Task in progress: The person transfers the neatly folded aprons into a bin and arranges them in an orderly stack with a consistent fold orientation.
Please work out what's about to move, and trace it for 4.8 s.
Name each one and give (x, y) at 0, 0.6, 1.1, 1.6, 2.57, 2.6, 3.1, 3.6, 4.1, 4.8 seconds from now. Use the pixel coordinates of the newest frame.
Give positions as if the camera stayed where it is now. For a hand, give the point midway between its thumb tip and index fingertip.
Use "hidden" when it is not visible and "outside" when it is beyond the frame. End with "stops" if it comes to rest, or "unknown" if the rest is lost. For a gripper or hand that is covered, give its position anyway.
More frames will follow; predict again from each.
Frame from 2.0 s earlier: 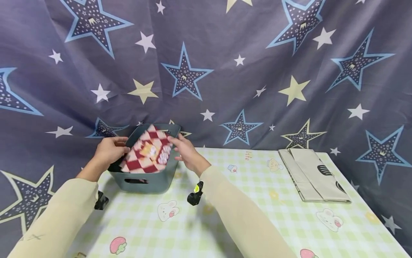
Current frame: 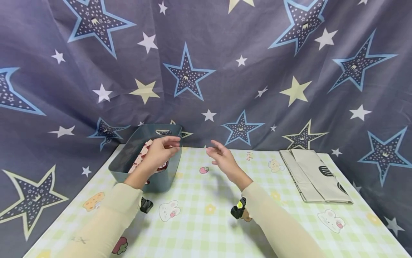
beige folded apron with black utensil print: (315, 175) (315, 175) (315, 175) (315, 175) (315, 175) (315, 175) (313, 174) (312, 174) (300, 174) (289, 176)
left hand: (175, 144) (197, 149) (214, 158) (226, 166) (235, 169) (236, 169) (238, 171) (237, 173) (239, 174) (249, 177)
right hand: (204, 145) (231, 147) (252, 150) (267, 155) (297, 166) (298, 166) (311, 172) (311, 173) (302, 172) (290, 173)

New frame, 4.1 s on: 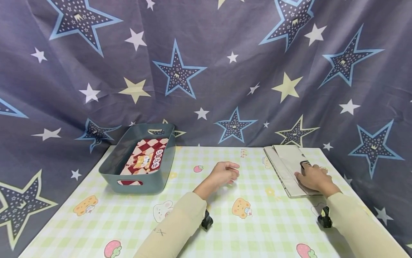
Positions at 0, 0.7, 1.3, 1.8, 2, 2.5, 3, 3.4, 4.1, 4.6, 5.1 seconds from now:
beige folded apron with black utensil print: (293, 170) (282, 172) (270, 173) (267, 173) (267, 173) (267, 172) (264, 172) (260, 168) (248, 160) (234, 155) (215, 149)
left hand: (233, 171) (243, 174) (245, 173) (244, 175) (244, 174) (244, 174) (242, 170) (238, 167) (224, 158) (210, 152) (191, 147)
right hand: (294, 168) (283, 169) (272, 171) (270, 168) (275, 166) (276, 173) (271, 170) (267, 167) (256, 157) (244, 152) (226, 146)

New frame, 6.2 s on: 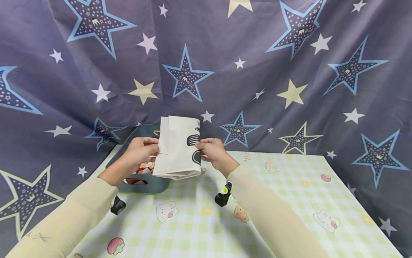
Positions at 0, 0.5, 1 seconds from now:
beige folded apron with black utensil print: (178, 147) (166, 142) (151, 141)
left hand: (156, 145) (145, 140) (131, 138)
right hand: (191, 143) (178, 137) (168, 138)

